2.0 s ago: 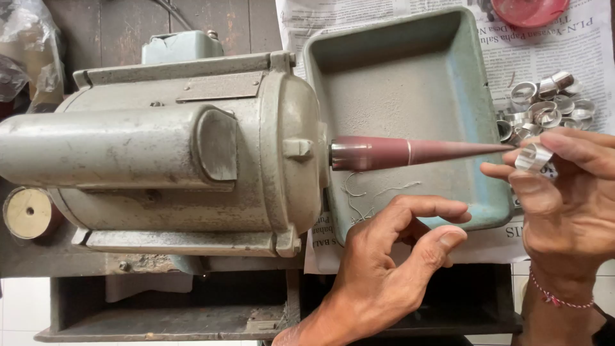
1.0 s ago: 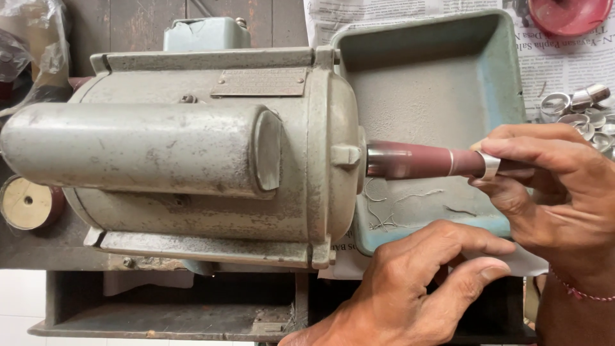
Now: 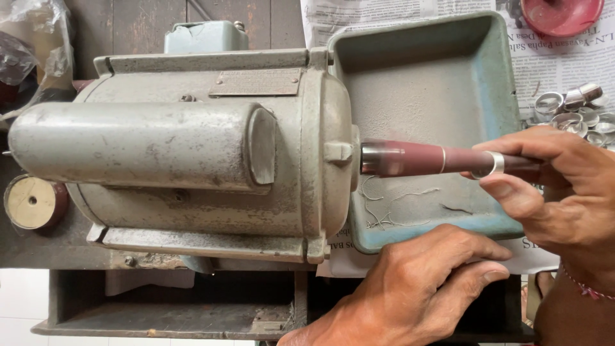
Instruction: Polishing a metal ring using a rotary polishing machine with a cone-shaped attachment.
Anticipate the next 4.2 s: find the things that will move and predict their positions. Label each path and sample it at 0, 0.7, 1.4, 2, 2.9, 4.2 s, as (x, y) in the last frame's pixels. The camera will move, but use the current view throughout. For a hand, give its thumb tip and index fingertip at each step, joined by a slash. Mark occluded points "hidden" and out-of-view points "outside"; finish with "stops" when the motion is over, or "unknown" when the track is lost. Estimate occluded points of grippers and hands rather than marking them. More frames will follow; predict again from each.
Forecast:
left hand: (502, 271)/(504, 255) (500, 271)/(503, 255) (502, 269)/(502, 254) (500, 269)/(500, 255) (497, 266)/(495, 257) (495, 266)/(488, 260)
right hand: (484, 169)/(477, 160) (494, 169)/(486, 155) (500, 168)/(480, 164) (496, 170)/(480, 159) (489, 179)/(518, 148) (495, 168)/(508, 140)

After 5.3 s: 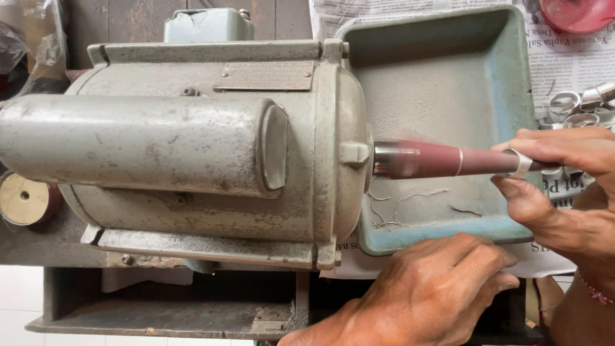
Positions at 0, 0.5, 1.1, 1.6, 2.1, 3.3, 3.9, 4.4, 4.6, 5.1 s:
wide silver ring: (518, 164) (514, 162) (596, 202) (519, 230) (496, 229) (535, 236) (564, 179) (534, 175) (525, 175) (526, 174)
left hand: (508, 277)/(505, 265) (508, 277)/(500, 267) (517, 278)/(520, 255) (502, 261)/(498, 219) (480, 243)/(480, 223) (483, 242)/(486, 236) (497, 253)/(501, 246) (496, 257)/(499, 250) (497, 259)/(501, 253) (499, 268)/(507, 258)
right hand: (502, 173)/(531, 147) (508, 173)/(510, 144) (575, 206)/(558, 187) (512, 241)/(523, 213) (505, 247)/(519, 210) (528, 253)/(578, 233) (552, 187)/(575, 165) (521, 186)/(544, 159) (506, 185)/(529, 163) (506, 184)/(528, 161)

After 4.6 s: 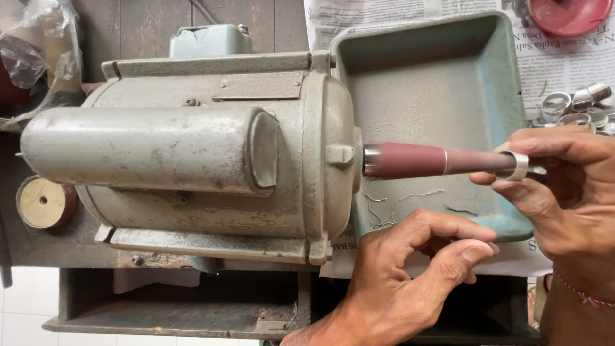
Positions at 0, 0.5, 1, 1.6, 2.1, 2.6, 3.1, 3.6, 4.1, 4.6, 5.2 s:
wide silver ring: (513, 166) (514, 166) (515, 170) (523, 170) (565, 169) (542, 168) (514, 163) (499, 163) (498, 160) (501, 162) (504, 159)
left hand: (482, 245)/(487, 240) (485, 254)/(494, 245) (489, 257)/(497, 247) (489, 256)/(497, 248) (489, 251)/(495, 240) (493, 254)/(498, 240) (495, 259)/(499, 247) (494, 261)/(500, 253) (489, 259)/(497, 254) (490, 258)/(494, 254) (490, 258)/(492, 256)
right hand: (495, 177)/(517, 154) (496, 176)/(516, 153) (501, 178)/(523, 156) (513, 184)/(538, 152) (557, 180)/(568, 150) (539, 175)/(545, 157) (504, 176)/(518, 149) (489, 179)/(496, 151) (483, 174)/(496, 147) (487, 176)/(507, 146) (493, 174)/(517, 143)

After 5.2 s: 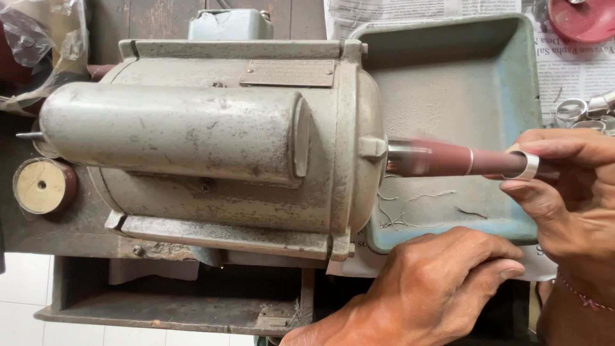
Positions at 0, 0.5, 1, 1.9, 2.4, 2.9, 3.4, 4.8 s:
wide silver ring: (523, 165) (527, 170) (513, 168) (571, 177) (558, 177) (530, 166) (528, 168) (516, 167)
left hand: (513, 264)/(513, 262) (514, 266)/(513, 262) (516, 264)/(513, 260) (519, 265)/(517, 257) (516, 265)/(514, 256) (509, 262)/(508, 260) (508, 265)/(506, 262) (509, 265)/(494, 266)
right hand: (511, 180)/(537, 150) (513, 183)/(535, 155) (500, 188)/(522, 151) (564, 192)/(576, 161) (552, 185)/(552, 160) (524, 179)/(528, 156) (521, 179)/(505, 164) (514, 181)/(536, 167)

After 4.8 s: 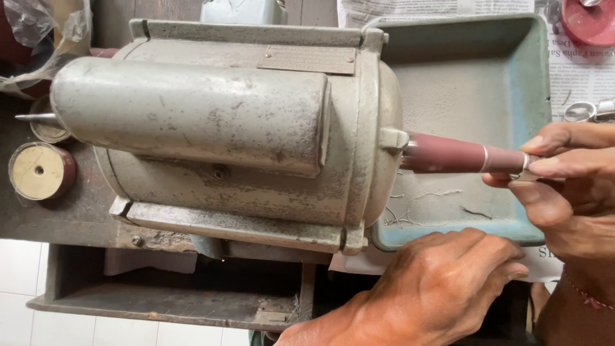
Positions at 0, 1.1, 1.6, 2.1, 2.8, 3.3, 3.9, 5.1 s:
wide silver ring: (525, 167) (523, 162) (522, 160) (517, 163) (522, 159) (520, 158) (511, 161) (521, 162)
left hand: (517, 265)/(502, 265) (515, 263)/(510, 260) (514, 263)/(511, 258) stops
right hand: (522, 182)/(545, 168) (512, 178)/(531, 148) (516, 166)/(516, 146) (516, 181)/(534, 159) (518, 169)/(529, 143) (514, 163)/(516, 140) (507, 179)/(518, 155) (526, 160)/(507, 147)

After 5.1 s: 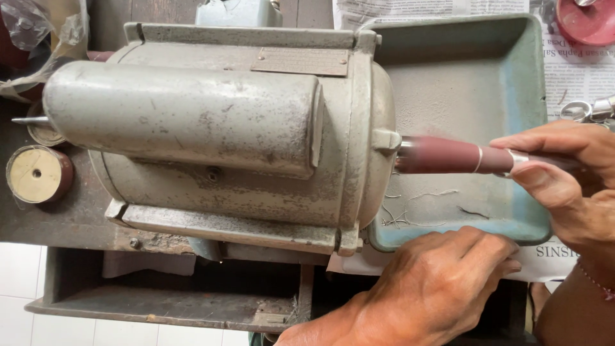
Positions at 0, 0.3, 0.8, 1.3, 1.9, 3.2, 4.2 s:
wide silver ring: (516, 162) (515, 162) (520, 162) (515, 165) (511, 163) (538, 246) (517, 230)
left hand: (512, 264)/(503, 256) (511, 264)/(501, 260) (511, 263)/(504, 257) (510, 263)/(498, 262) (508, 262)/(499, 261) (530, 274)/(521, 239) (507, 244)/(498, 226)
right hand: (520, 161)/(502, 148) (511, 172)/(513, 145) (515, 175)/(520, 147) (496, 173)/(518, 144) (495, 180)/(509, 139) (580, 240)/(538, 237) (551, 239)/(522, 232)

